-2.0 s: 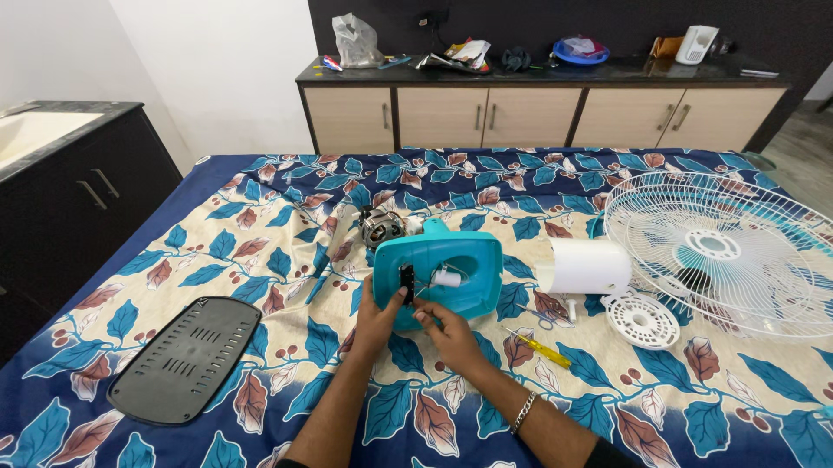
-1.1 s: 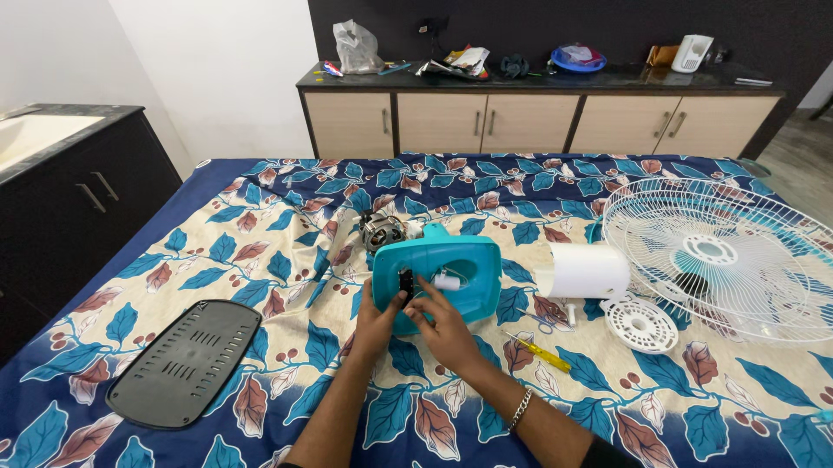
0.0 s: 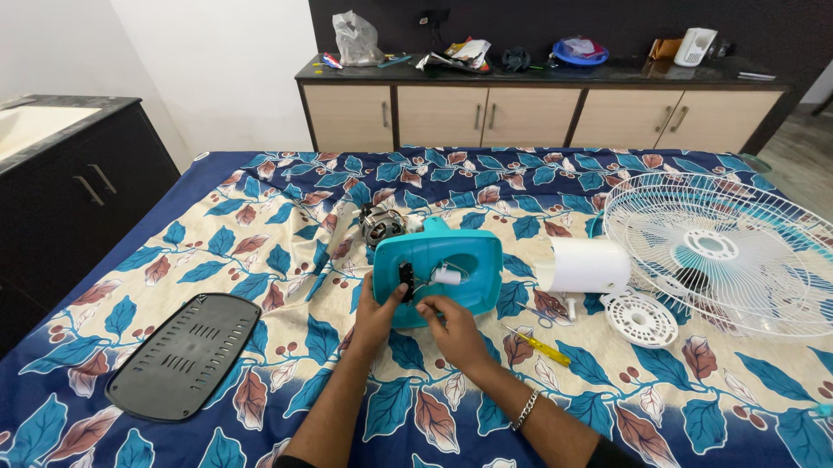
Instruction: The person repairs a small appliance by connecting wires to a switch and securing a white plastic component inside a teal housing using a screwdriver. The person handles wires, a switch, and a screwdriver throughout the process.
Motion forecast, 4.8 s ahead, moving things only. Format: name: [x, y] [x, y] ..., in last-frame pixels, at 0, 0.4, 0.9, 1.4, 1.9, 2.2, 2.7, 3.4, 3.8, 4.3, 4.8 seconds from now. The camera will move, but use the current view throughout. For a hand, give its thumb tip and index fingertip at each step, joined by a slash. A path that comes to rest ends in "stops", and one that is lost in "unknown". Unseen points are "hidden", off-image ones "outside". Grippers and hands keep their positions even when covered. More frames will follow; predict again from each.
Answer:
right hand: [418, 307]/[418, 303] [415, 315]/[408, 314] [416, 310]/[412, 305] [412, 290]/[412, 281] [411, 273]/[410, 266] stops

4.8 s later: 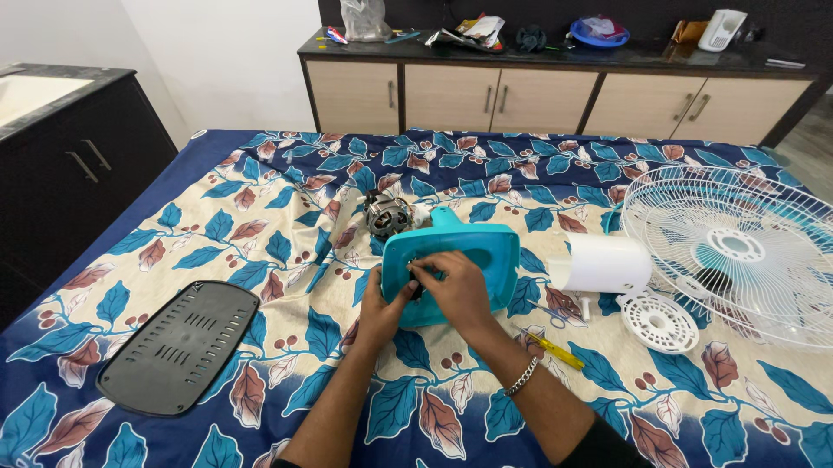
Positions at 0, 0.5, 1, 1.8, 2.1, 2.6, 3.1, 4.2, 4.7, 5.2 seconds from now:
yellow-handled screwdriver: [554, 348] [554, 348] [554, 348] [554, 348] [554, 348] [554, 348] [554, 348] [542, 339] [461, 282] [445, 281]
left hand: [415, 283]/[402, 272] [414, 283]/[403, 273] [414, 283]/[402, 274] [416, 284]/[403, 273] [415, 284]/[402, 273] [415, 284]/[403, 273] [415, 284]/[402, 272] [411, 287]/[377, 256] [415, 287]/[409, 265] [416, 286]/[411, 264]
right hand: [414, 271]/[416, 265] [414, 270]/[420, 263] [417, 272]/[425, 258] [416, 268]/[423, 264] [417, 270]/[425, 261] [415, 268]/[424, 262] [418, 267]/[424, 265] [535, 339]/[540, 325] [456, 290]/[448, 268] [442, 296]/[435, 278]

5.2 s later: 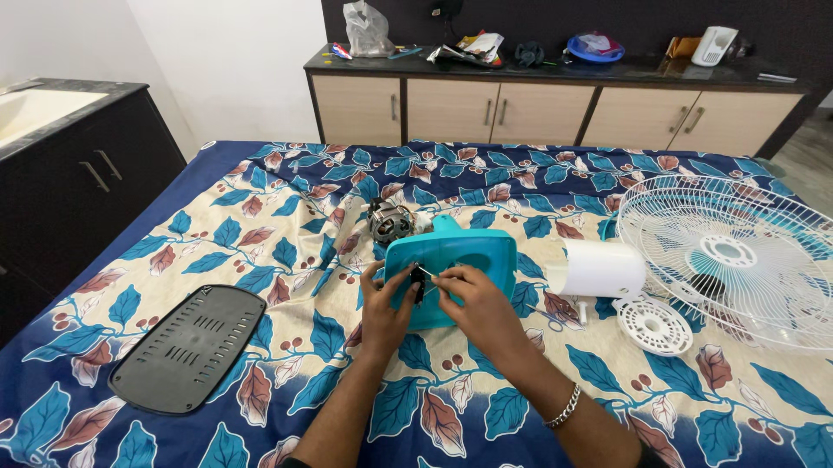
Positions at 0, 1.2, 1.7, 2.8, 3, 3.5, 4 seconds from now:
yellow-handled screwdriver: [444, 282] [423, 284] [419, 278] [423, 285] [422, 282] [419, 282] hidden
right hand: [441, 297]/[434, 280] [424, 296]/[427, 280] [423, 306]/[420, 293] [420, 320]/[406, 300] [418, 319]/[404, 299] [413, 317]/[387, 298] [424, 305]/[403, 286]

